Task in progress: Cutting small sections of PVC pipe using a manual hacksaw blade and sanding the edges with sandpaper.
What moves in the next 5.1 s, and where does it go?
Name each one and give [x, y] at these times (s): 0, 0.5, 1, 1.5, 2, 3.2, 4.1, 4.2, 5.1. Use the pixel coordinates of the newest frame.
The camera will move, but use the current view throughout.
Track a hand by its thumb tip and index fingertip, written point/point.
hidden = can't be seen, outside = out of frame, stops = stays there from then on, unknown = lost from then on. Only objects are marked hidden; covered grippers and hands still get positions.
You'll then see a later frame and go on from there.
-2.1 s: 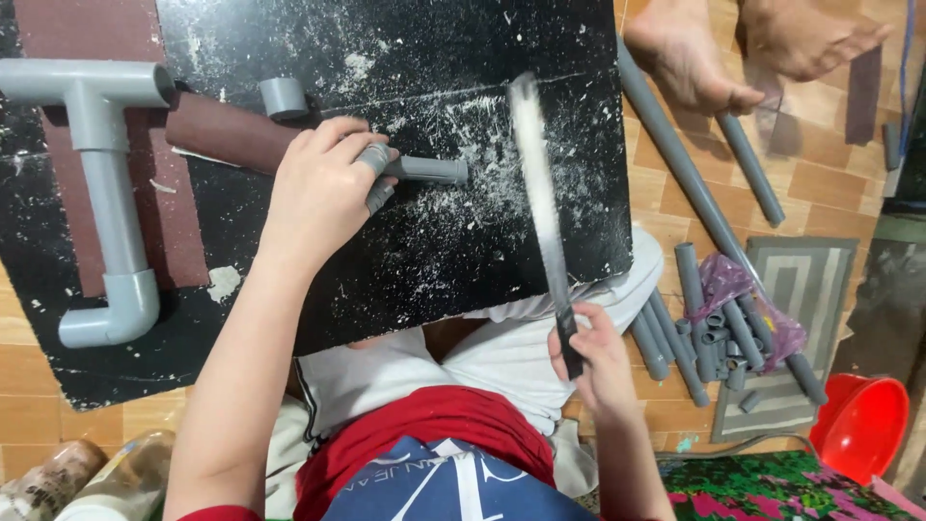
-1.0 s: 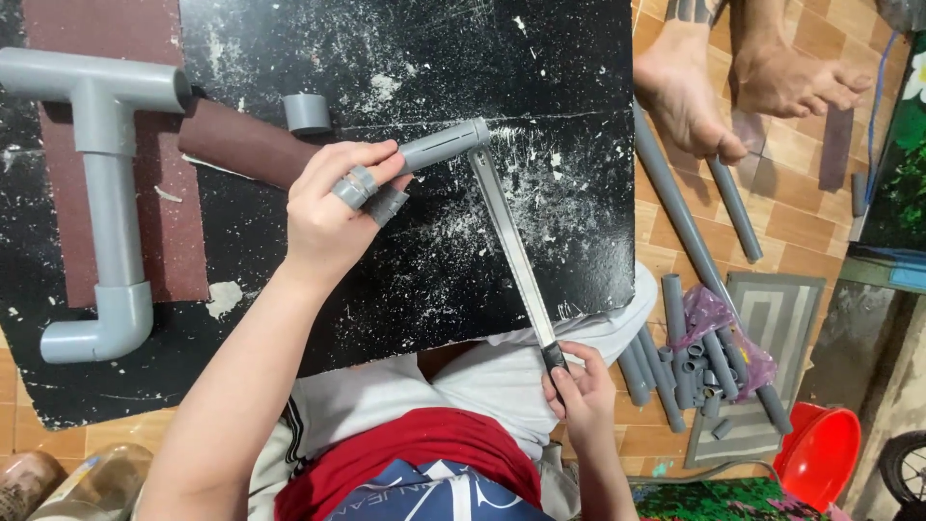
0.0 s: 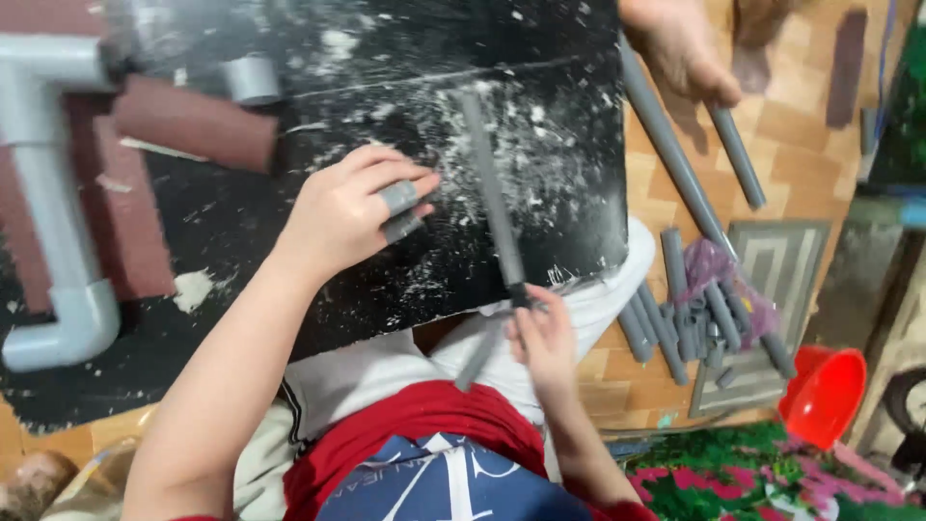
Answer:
hacksaw blade with black handle: [498, 217] [514, 213] [517, 209] [476, 127] [448, 107] [448, 107] [448, 107] [448, 107] [520, 116]
short gray slotted PVC pipe: [479, 355] [464, 352] [475, 360] [378, 223] [380, 215] [393, 222] [398, 243] [403, 238] [381, 147]
left hand: [435, 193]/[433, 180] [458, 376]/[441, 369] [488, 381]/[462, 362] [402, 248]/[386, 203] [414, 263]/[371, 160] [436, 272]/[377, 162] [455, 281]/[394, 185] [451, 272]/[402, 182] [385, 165]/[366, 126]
right hand: [528, 312]/[529, 288] [529, 318]/[537, 290] [536, 319]/[543, 289] [496, 247]/[514, 212] [398, 305]/[399, 248] [429, 304]/[434, 269] [431, 307]/[425, 236] [432, 302]/[428, 233] [486, 248]/[553, 196]

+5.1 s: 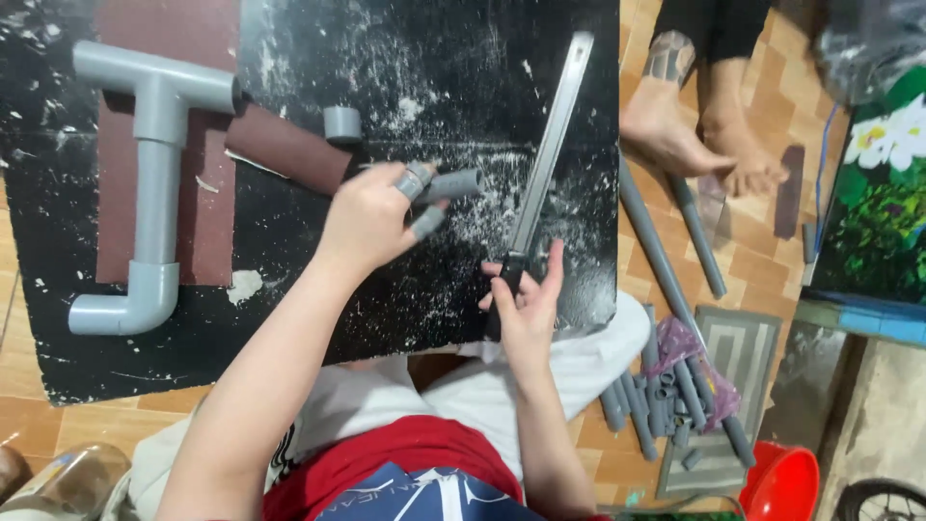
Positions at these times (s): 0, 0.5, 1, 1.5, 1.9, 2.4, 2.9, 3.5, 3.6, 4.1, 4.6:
hacksaw blade with black handle: [538, 181] [539, 120] [482, 101] [419, 161] [433, 140] [430, 127] [518, 159] [466, 186] [468, 183] [485, 191] [481, 164]
short gray slotted PVC pipe: [434, 188] [447, 208] [442, 218] [426, 198] [424, 188] [424, 195] [426, 182] [446, 179] [453, 177] stops
left hand: [438, 202]/[428, 171] [459, 235]/[461, 198] [452, 237]/[449, 191] [406, 204]/[400, 210] [414, 194]/[404, 205] [405, 190]/[405, 204] [414, 193]/[407, 198] [456, 162]/[427, 185] [461, 156]/[434, 183] [459, 142]/[429, 171] [458, 130]/[427, 161]
right hand: [501, 283]/[558, 246] [493, 224]/[496, 198] [472, 229]/[485, 199] [476, 255]/[485, 233] [474, 253]/[478, 241] [470, 226]/[471, 218] [514, 268]/[491, 261] [482, 280]/[486, 274] [479, 279]/[487, 268] [490, 293]/[504, 256] [489, 284]/[489, 236]

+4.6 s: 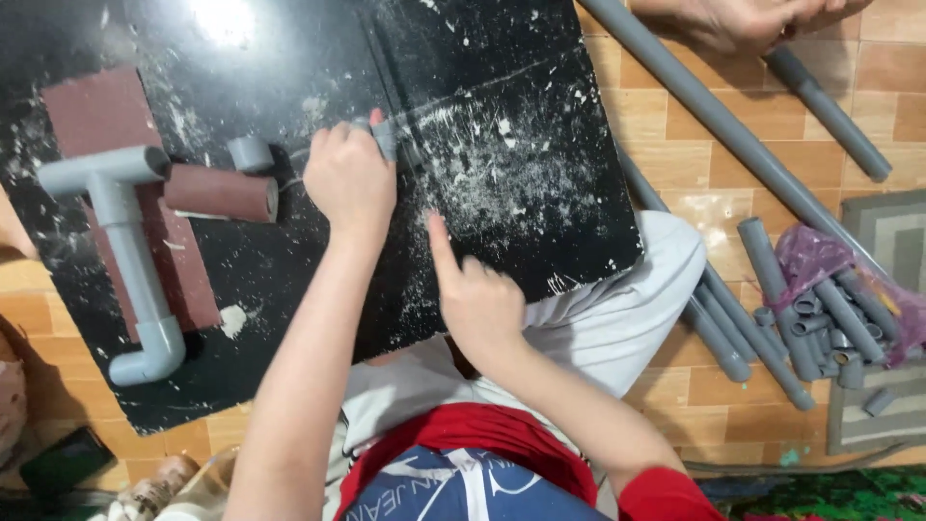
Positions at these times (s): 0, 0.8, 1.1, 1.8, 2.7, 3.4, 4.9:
hacksaw blade with black handle: [407, 137] [405, 135] [407, 139] [393, 104] [392, 110] [392, 114] [424, 123]
short gray slotted PVC pipe: [394, 152] [390, 147] [392, 145] [391, 144] [384, 148] [388, 155] [411, 178]
left hand: [379, 110]/[367, 154] [371, 101]/[361, 143] [362, 100]/[360, 141] [372, 101]/[362, 145] [380, 121]/[369, 157] [383, 131]/[375, 148] [410, 156]/[393, 173]
right hand: [463, 260]/[430, 213] [467, 267]/[434, 210] [458, 268]/[434, 214] [435, 235]/[428, 181] [441, 220]/[439, 176] [445, 223]/[441, 178] [454, 228]/[465, 189]

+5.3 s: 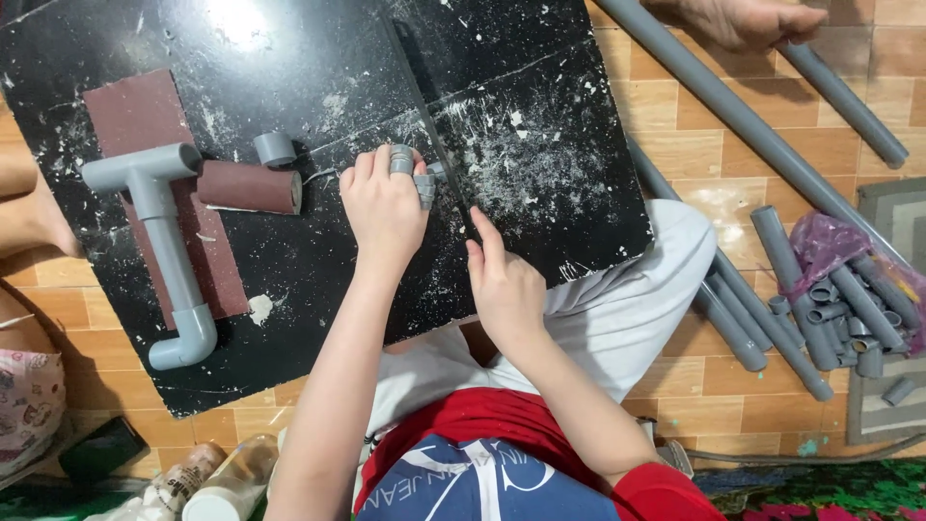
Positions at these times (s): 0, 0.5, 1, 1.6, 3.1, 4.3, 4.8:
hacksaw blade with black handle: [435, 142] [432, 132] [438, 124] [424, 117] [422, 119] [443, 161] [421, 126]
left hand: [424, 157]/[415, 168] [427, 157]/[415, 170] [433, 160]/[410, 172] [439, 177]/[421, 164] [444, 174]/[421, 161] stops
right hand: [472, 244]/[477, 205] [472, 245]/[468, 202] [462, 237]/[461, 194] [466, 230]/[467, 188] [463, 218]/[464, 178] [487, 253]/[487, 212] [466, 217]/[461, 179]

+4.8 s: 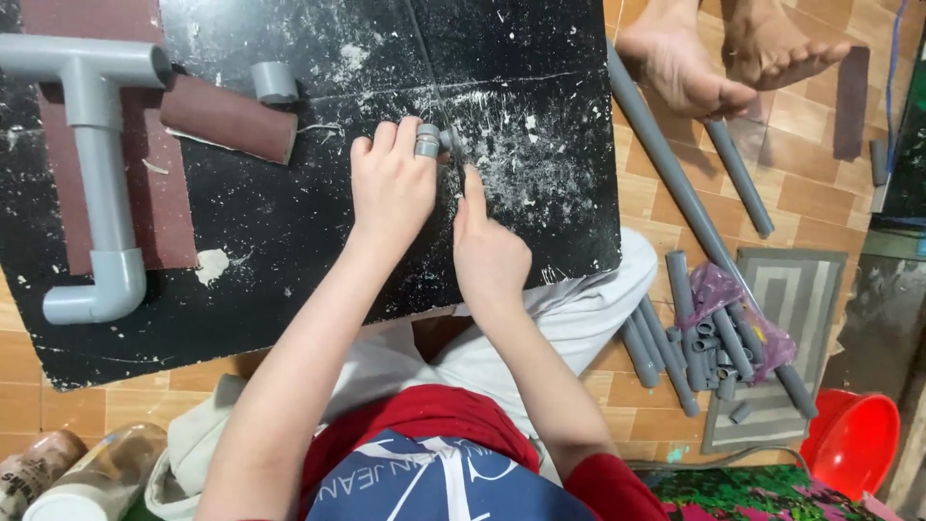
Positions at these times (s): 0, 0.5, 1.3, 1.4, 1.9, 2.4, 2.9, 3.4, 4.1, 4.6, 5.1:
hacksaw blade with black handle: [441, 101] [458, 142] [454, 135] [443, 117] [436, 80] [439, 90] [453, 136] [452, 123] [466, 149] [454, 125] [451, 119]
short gray slotted PVC pipe: [438, 142] [438, 139] [439, 140] [439, 141] [444, 142] [445, 145] [442, 142] [454, 155] stops
left hand: [448, 148]/[422, 136] [445, 149]/[422, 133] [446, 150]/[424, 137] [448, 147]/[425, 136] [452, 151]/[428, 138] [450, 150]/[427, 142] [449, 147]/[426, 135] [457, 159]/[436, 148] stops
right hand: [465, 202]/[471, 163] [484, 244]/[487, 204] [488, 246]/[487, 203] [477, 220]/[479, 179] [466, 181]/[469, 141] [471, 199]/[473, 156] [495, 248]/[495, 207] [488, 224]/[488, 185] [500, 264]/[503, 225] [486, 225]/[491, 185] [482, 222]/[487, 181]

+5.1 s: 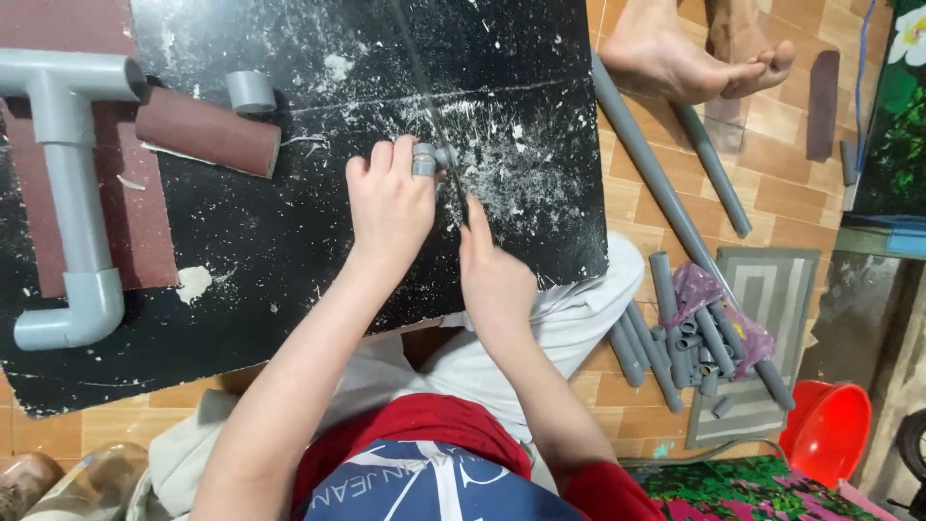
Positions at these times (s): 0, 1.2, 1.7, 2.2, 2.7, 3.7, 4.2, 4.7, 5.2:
hacksaw blade with black handle: [438, 127] [402, 156] [528, 121] [459, 44] [445, 30] [423, 57] [477, 57] [350, 174] [356, 169]
short gray slotted PVC pipe: [435, 159] [371, 153] [365, 162] [391, 187] [392, 188] [387, 192] [399, 196] stops
left hand: [445, 167]/[417, 154] [381, 162]/[367, 130] [379, 177]/[369, 132] [393, 185]/[389, 152] [390, 192]/[368, 204] [407, 206]/[376, 207] [404, 212]/[384, 211] [408, 226]/[374, 236] [394, 216]/[380, 235]
right hand: [469, 230]/[474, 190] [489, 282]/[482, 256] [504, 257]/[478, 250] [408, 207]/[421, 168] [393, 173]/[403, 170] [405, 188]/[419, 181] [423, 181]/[434, 185] [461, 260]/[465, 241] [452, 261]/[470, 265]

